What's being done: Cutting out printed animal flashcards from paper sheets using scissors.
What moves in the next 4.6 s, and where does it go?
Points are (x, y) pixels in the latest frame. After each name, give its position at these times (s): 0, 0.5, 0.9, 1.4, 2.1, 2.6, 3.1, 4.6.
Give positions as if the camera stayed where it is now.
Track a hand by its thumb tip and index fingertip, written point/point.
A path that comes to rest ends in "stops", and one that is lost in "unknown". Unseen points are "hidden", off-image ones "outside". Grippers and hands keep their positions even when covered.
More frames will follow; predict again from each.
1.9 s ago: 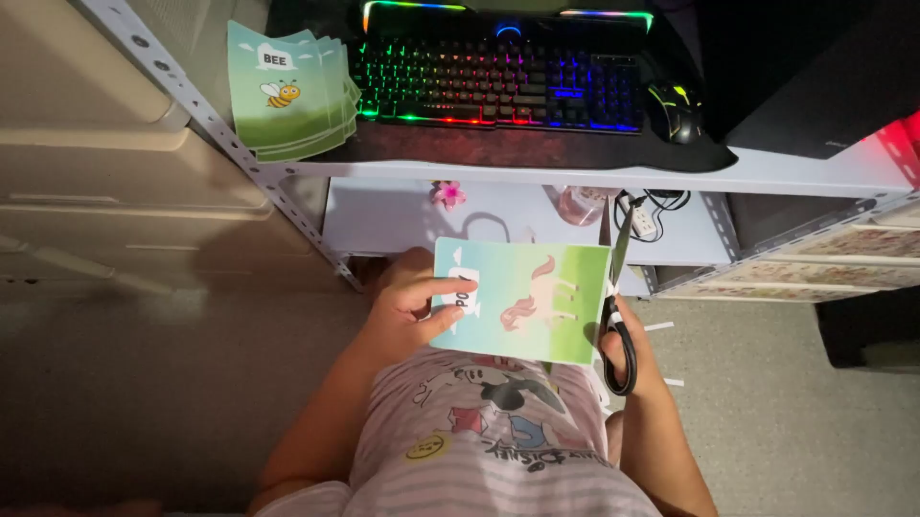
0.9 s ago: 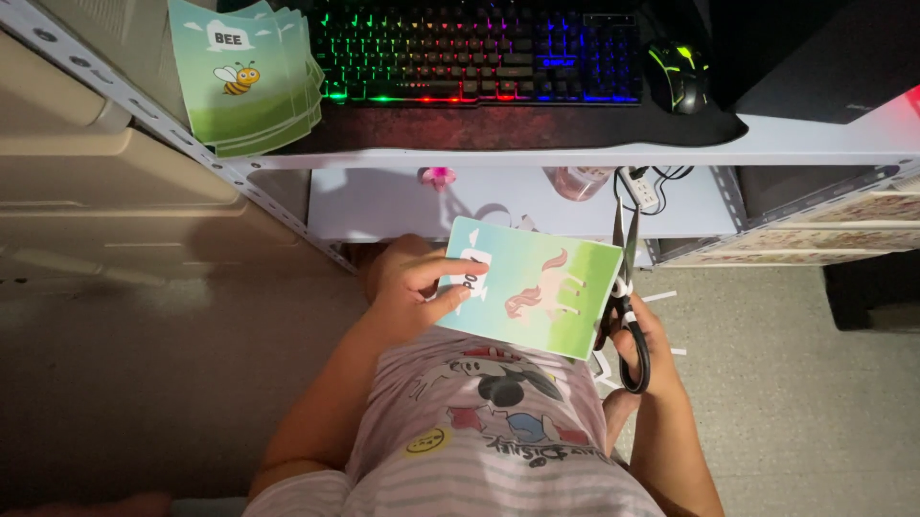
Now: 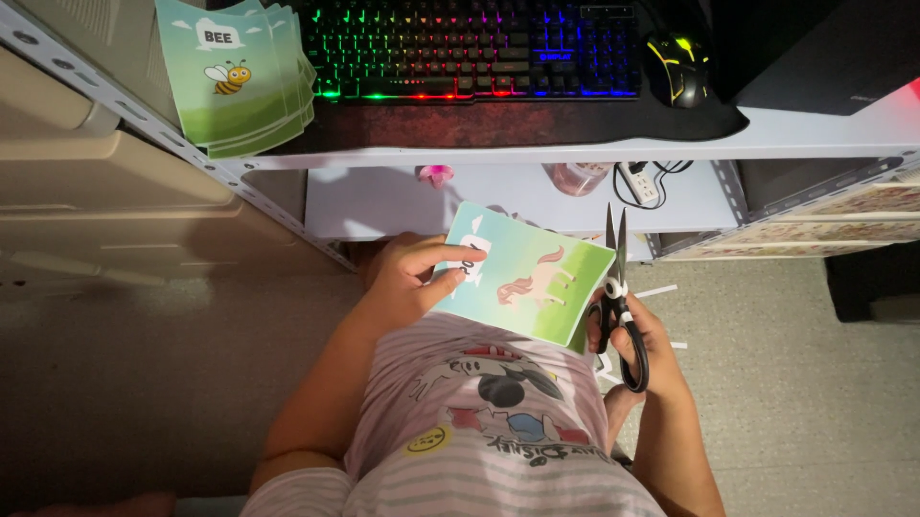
pony flashcard: (520, 273) (510, 264) (471, 249) (257, 74) (234, 69) stops
donkey flashcard sheet: (578, 336) (578, 336) (578, 336) (578, 336) (552, 309) (540, 292) (541, 291) (488, 249)
black-handled scissors: (615, 293) (611, 299) (588, 291) (540, 303) (603, 301) (611, 314) (625, 281) (615, 296)
left hand: (461, 273)/(480, 261) (452, 262)/(474, 246) (424, 251)/(444, 233) (169, 60)/outside (517, 292)/(504, 248) (497, 255)/(491, 243) (481, 241)/(480, 226) (450, 281)/(438, 249)
right hand: (615, 333)/(590, 300) (608, 338)/(590, 307) (579, 311)/(573, 300) (530, 314)/(530, 299) (600, 299)/(586, 308) (611, 314)/(591, 313) (590, 293)/(604, 280) (602, 352)/(581, 283)

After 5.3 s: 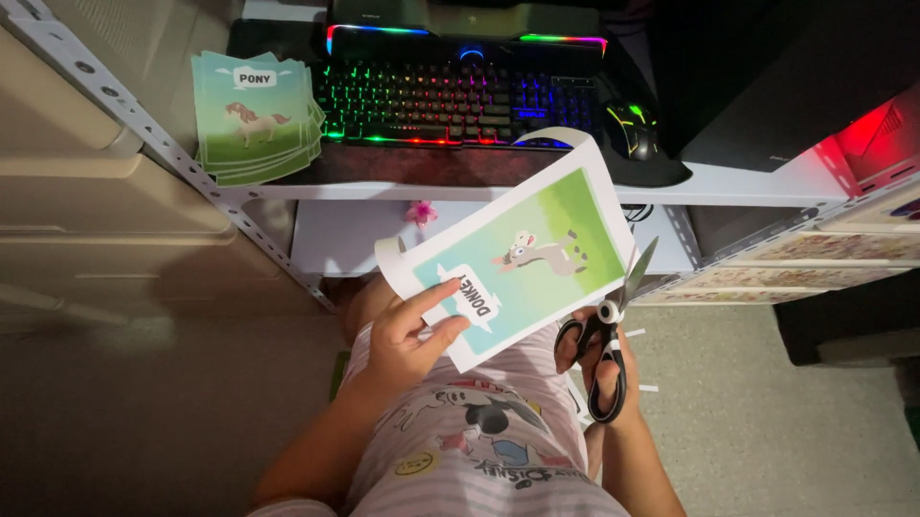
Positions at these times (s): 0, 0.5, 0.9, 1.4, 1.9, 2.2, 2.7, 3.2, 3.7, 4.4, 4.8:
donkey flashcard sheet: (517, 258) (514, 259) (502, 251) (500, 251) (499, 250) (498, 246) (503, 246) (503, 246) (504, 249) (513, 268) (511, 268)
black-handled scissors: (607, 320) (602, 321) (596, 325) (596, 332) (594, 331) (592, 333) (593, 339) stops
left hand: (468, 322)/(458, 286) (459, 325)/(448, 288) (457, 312)/(437, 265) (447, 309)/(438, 255) (445, 310)/(435, 258) (439, 306)/(430, 255) (436, 293)/(433, 257) (433, 290)/(432, 254) (433, 292)/(433, 257) (442, 307)/(442, 270) (441, 308)/(442, 272)
right hand: (615, 368)/(576, 313) (610, 368)/(575, 316) (603, 371)/(571, 322) (600, 382)/(566, 330) (597, 379)/(564, 333) (595, 381)/(562, 335) (596, 385)/(562, 340) (593, 389)/(563, 346) (585, 387)/(563, 350) (583, 380)/(565, 343) (577, 379)/(565, 348)

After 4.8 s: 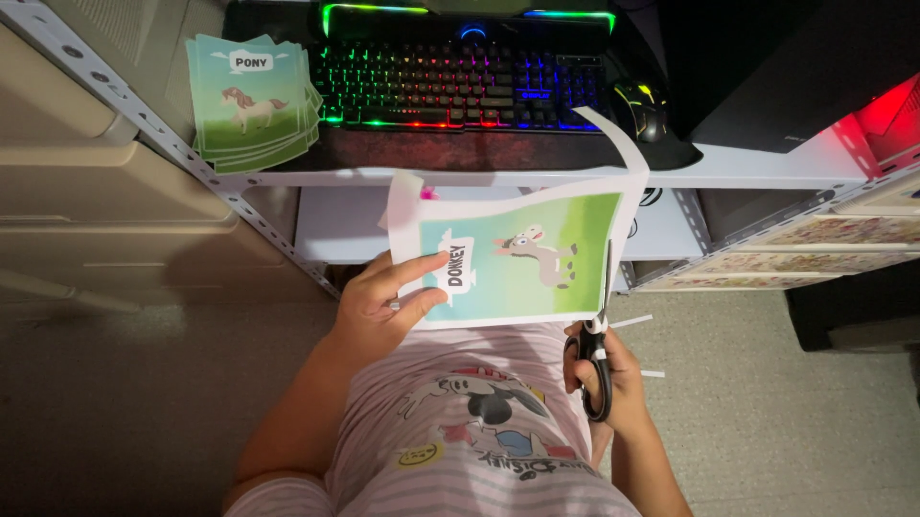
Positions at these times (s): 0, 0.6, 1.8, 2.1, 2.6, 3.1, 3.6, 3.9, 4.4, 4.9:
donkey flashcard sheet: (512, 256) (523, 274) (525, 288) (527, 266) (542, 288) (484, 246) (488, 257) stops
black-handled scissors: (597, 330) (607, 329) (614, 324) (611, 324) (550, 381) (569, 324) (586, 316) (589, 316) stops
left hand: (442, 296)/(441, 260) (449, 307)/(453, 271) (454, 311)/(462, 282) (435, 286)/(430, 241) (503, 314)/(486, 266) (469, 285)/(455, 249) (488, 311)/(473, 272) (488, 321)/(468, 273) stops
right hand: (579, 368)/(568, 336) (573, 354)/(576, 328) (577, 348)/(584, 331) (572, 343)/(580, 328) (532, 341)/(546, 322) (545, 357)/(543, 327) (568, 359)/(552, 323) (574, 353)/(558, 315) stops

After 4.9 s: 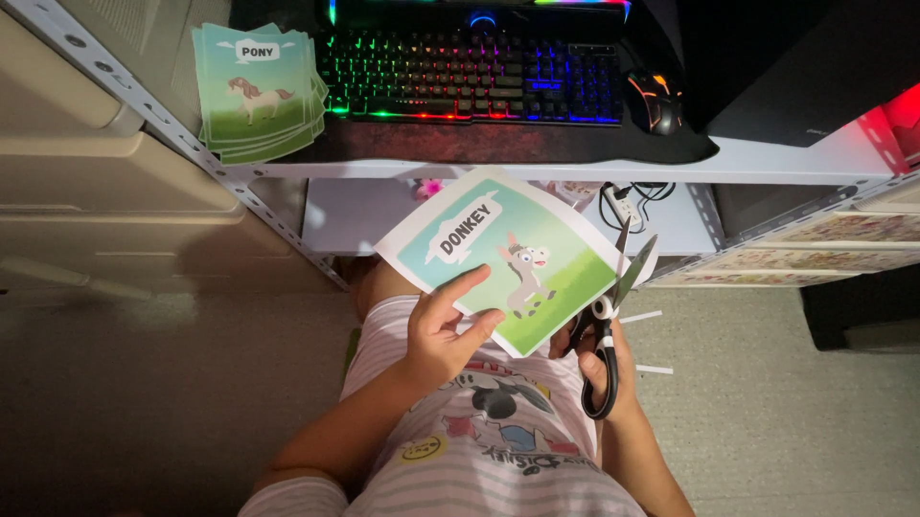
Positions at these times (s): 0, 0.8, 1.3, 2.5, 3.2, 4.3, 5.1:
donkey flashcard sheet: (499, 258) (497, 258) (488, 254) (492, 222) (496, 216) (495, 215) (507, 231)
black-handled scissors: (602, 316) (601, 317) (602, 332) (583, 331) stops
left hand: (496, 317)/(477, 269) (491, 316)/(473, 267) (489, 318)/(470, 295) (472, 268)/(462, 227) (467, 259)/(453, 218) (463, 259)/(450, 216) (475, 274)/(467, 230)
right hand: (586, 354)/(572, 316) (584, 354)/(572, 312) (585, 378)/(570, 326) (576, 373)/(555, 331) stops

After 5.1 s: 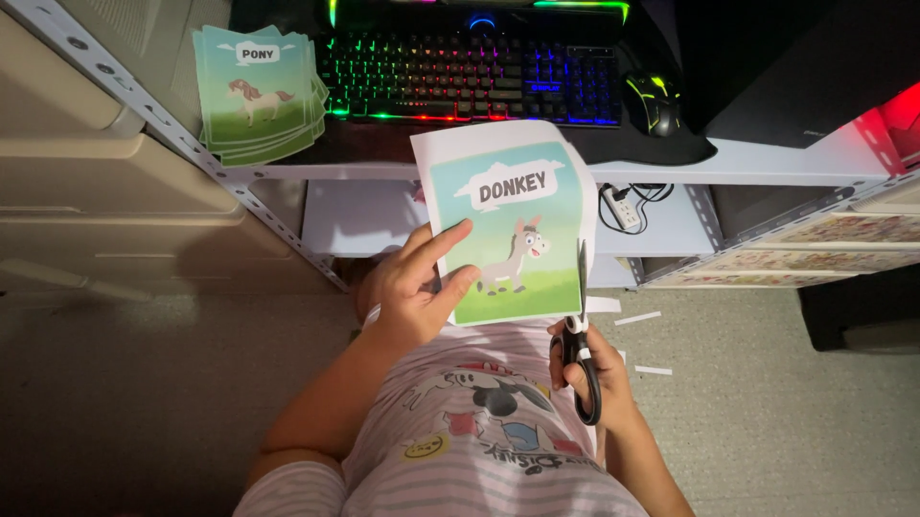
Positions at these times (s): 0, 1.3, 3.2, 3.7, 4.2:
donkey flashcard sheet: (505, 227) (508, 267) (529, 252) stops
left hand: (473, 270)/(465, 226) (492, 282)/(481, 229) unknown
right hand: (569, 370)/(550, 334) (555, 365)/(563, 313) (557, 365)/(560, 343) (554, 364)/(557, 339) (554, 360)/(558, 335)

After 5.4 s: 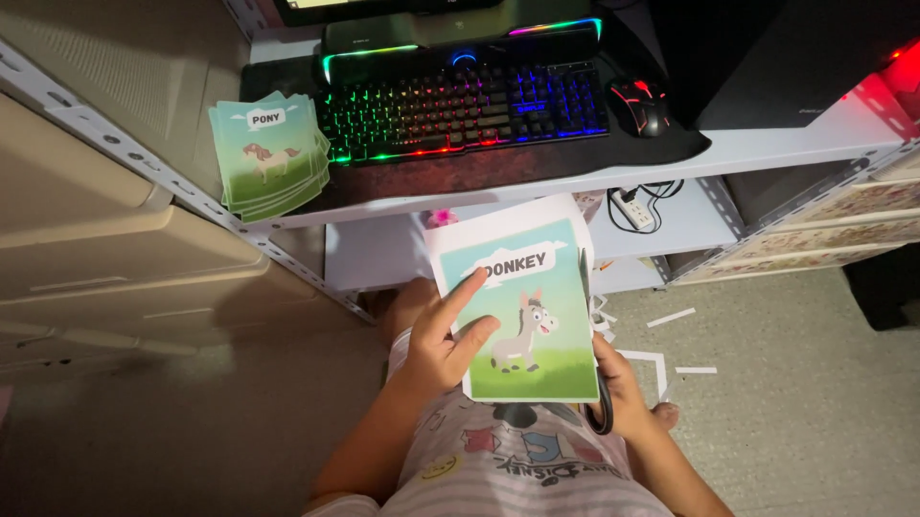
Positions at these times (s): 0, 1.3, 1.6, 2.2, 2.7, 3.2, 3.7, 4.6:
donkey flashcard sheet: (519, 304) (522, 316) (525, 326) (541, 316) (523, 316) (529, 321) (531, 324) (500, 292)
black-handled scissors: (597, 359) (595, 365) (601, 362) (610, 389) (608, 328) (614, 328) (614, 328) (603, 330)
left hand: (492, 323)/(478, 276) (493, 333)/(479, 280) (498, 341)/(489, 289) (505, 355)/(456, 259) (479, 345)/(480, 289) (479, 350)/(486, 296) (482, 352)/(489, 298) (446, 304)/(438, 273)
right hand: (574, 388)/(570, 322) (563, 386)/(568, 327) (576, 385)/(577, 324) (575, 375)/(584, 322) (588, 367)/(588, 327) stops

